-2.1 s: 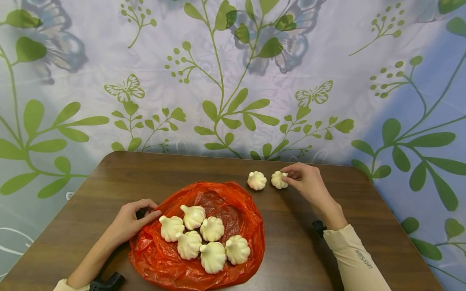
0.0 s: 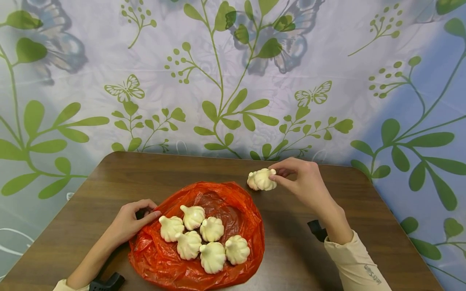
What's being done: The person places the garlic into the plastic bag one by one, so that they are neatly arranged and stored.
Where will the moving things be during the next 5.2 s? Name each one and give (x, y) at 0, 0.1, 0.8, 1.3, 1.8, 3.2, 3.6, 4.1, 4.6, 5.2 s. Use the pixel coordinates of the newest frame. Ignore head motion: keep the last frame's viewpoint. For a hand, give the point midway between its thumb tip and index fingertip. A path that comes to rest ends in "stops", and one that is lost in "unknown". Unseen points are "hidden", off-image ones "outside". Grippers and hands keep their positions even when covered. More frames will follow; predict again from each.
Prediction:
white garlic bulb: (265, 179) (264, 181) (245, 197) (237, 212) (235, 222) stops
right hand: (274, 176) (272, 177) (251, 193) (241, 209) (237, 219) (245, 197) (254, 186) (264, 178) (261, 175) (253, 175)

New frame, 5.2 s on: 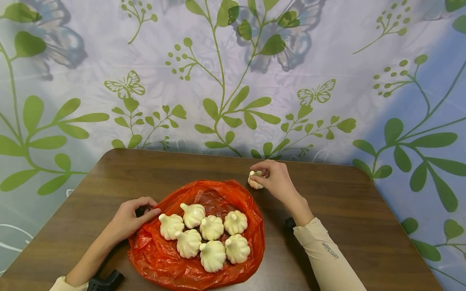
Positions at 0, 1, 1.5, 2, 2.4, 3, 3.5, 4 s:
white garlic bulb: (256, 179) (242, 175) (227, 185) (218, 202) stops
right hand: (254, 174) (243, 170) (228, 177) (216, 195) (215, 198) (215, 199) (218, 188) (236, 181)

